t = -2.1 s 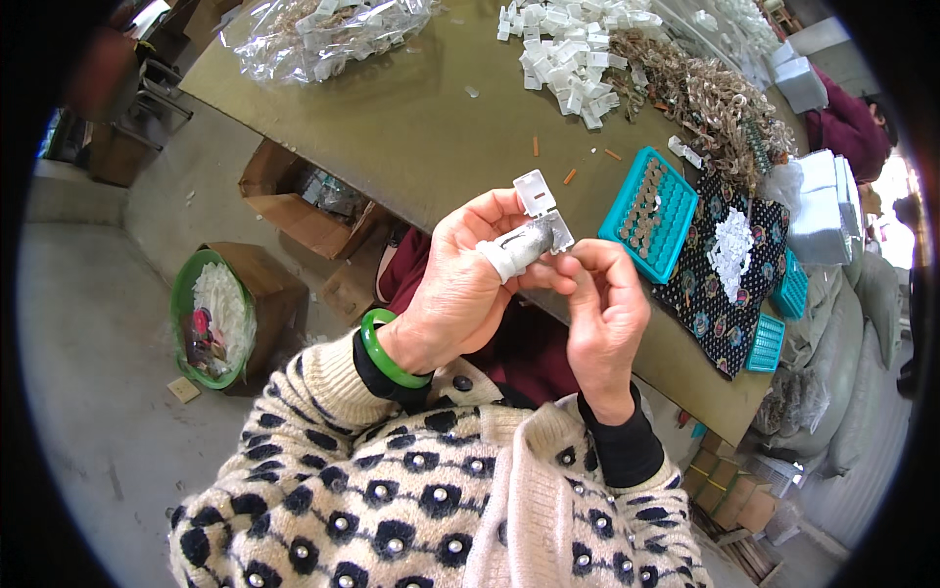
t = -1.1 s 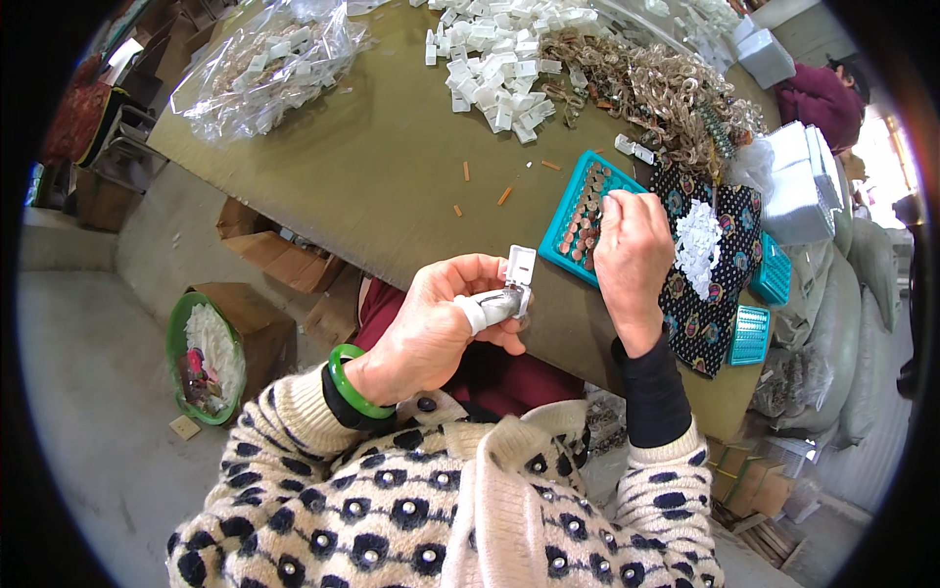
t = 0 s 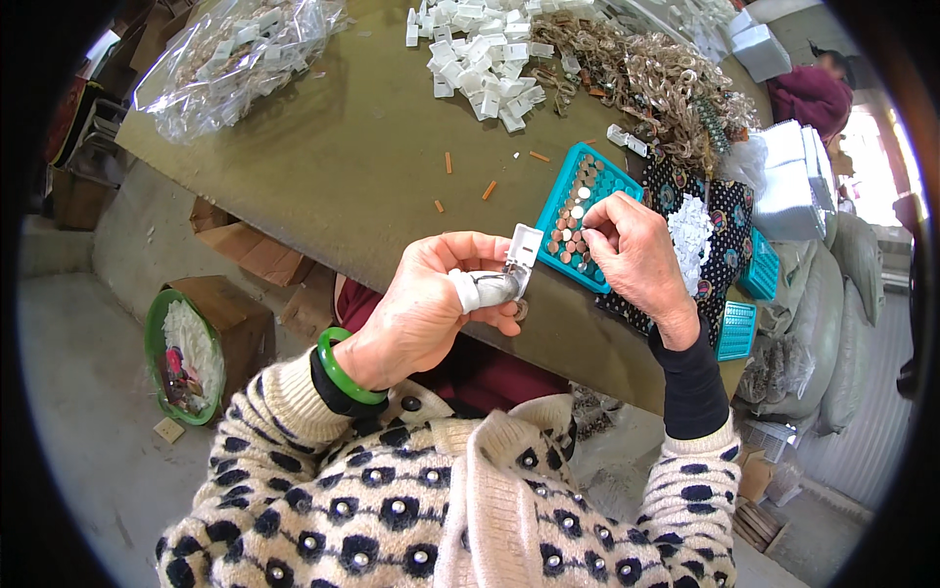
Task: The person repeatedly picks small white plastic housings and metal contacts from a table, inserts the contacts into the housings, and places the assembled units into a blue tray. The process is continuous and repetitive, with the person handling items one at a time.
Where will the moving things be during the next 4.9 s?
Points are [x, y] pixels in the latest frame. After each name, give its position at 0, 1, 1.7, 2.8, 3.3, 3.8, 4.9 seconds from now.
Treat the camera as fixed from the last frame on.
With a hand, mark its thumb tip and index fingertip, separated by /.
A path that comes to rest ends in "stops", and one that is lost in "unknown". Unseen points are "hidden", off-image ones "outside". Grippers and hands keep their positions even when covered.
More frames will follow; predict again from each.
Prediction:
white hinged plastic housing: [520, 260] [520, 250] [541, 269] [544, 258] [540, 254] [535, 261] [550, 296]
left hand: [510, 277]/[517, 255] [509, 279]/[515, 239] [532, 298]/[531, 261] [520, 270]/[533, 251] [507, 267]/[526, 242] [506, 279]/[519, 260] [527, 296]/[535, 280]
right hand: [593, 232]/[597, 227] [605, 231]/[607, 224] [556, 288]/[557, 277] [592, 252]/[595, 239] [561, 268]/[568, 257] [537, 282]/[547, 274] [565, 274]/[573, 262]

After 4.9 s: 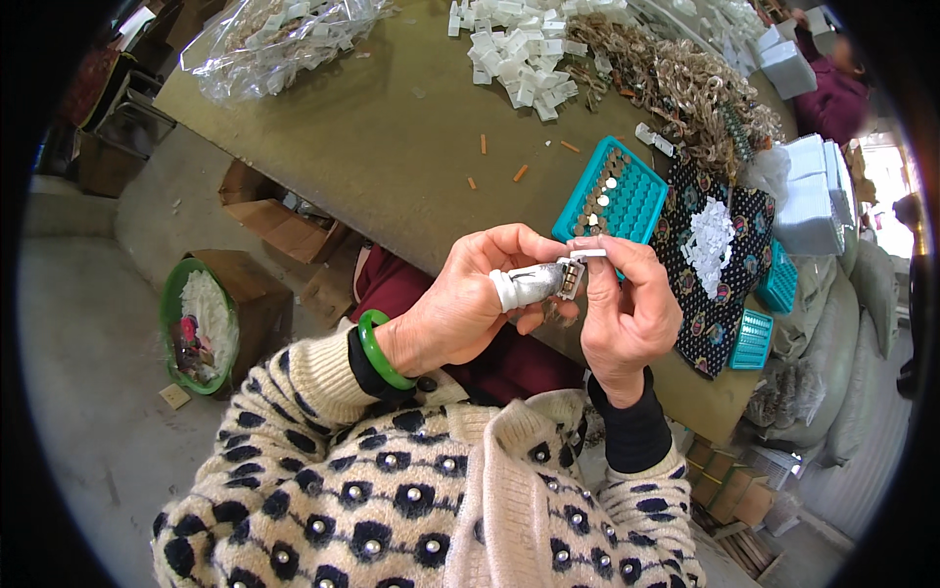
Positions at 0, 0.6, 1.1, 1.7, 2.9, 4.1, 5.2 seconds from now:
white hinged plastic housing: [574, 273] [558, 284] [551, 276] [542, 266] [545, 284] [497, 272] [437, 215]
coiled wire with metal contact piece: hidden hidden hidden hidden hidden [598, 104] [514, 211]
left hand: [552, 269]/[560, 257] [540, 269]/[548, 257] [518, 245]/[527, 243] [518, 253]/[532, 242] [526, 265]/[541, 259] [516, 235]/[534, 230] [482, 219]/[488, 201]
right hand: [589, 254]/[597, 242] [541, 287]/[560, 256] [520, 301]/[542, 250] [679, 255]/[682, 245] [554, 281]/[562, 279] [609, 109]/[602, 101] [511, 222]/[519, 197]

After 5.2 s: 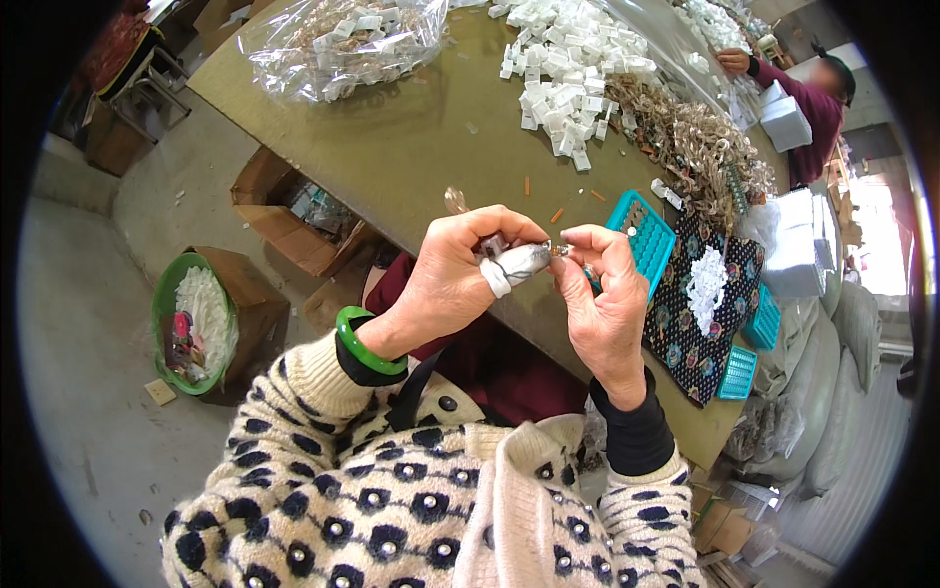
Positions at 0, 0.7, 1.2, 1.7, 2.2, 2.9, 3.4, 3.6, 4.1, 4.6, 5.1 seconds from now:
white hinged plastic housing: [493, 245] [521, 281] [541, 309] hidden hidden hidden hidden hidden hidden [533, 257] [542, 254]
white hinged plastic housing: [665, 193] [665, 193] [665, 193] [665, 193] [658, 204] [629, 257] [609, 252] [596, 259] [581, 256] [585, 249] [590, 246]
coiled wire with metal contact piece: [561, 250] [566, 274] [585, 283] [628, 261] [686, 282] [692, 247] [641, 264] [615, 273] [607, 289] [594, 307] [594, 293]
left hand: [534, 254]/[540, 239] [546, 254]/[548, 265] [559, 248]/[576, 272] [624, 244]/[619, 245] [644, 187]/[653, 191] [631, 275]/[638, 252] [597, 270]/[611, 248] [578, 276]/[596, 256] [555, 279]/[571, 247] [569, 281]/[574, 248] [581, 270]/[577, 243]
right hand: [555, 259]/[565, 238] [563, 281]/[573, 276] [593, 288]/[604, 294] [626, 273]/[634, 268] [692, 294]/[689, 288] [701, 248]/[697, 240] [650, 276]/[655, 268] [614, 278]/[620, 275] [616, 292]/[622, 283] [592, 284]/[596, 276] [590, 286]/[597, 279]

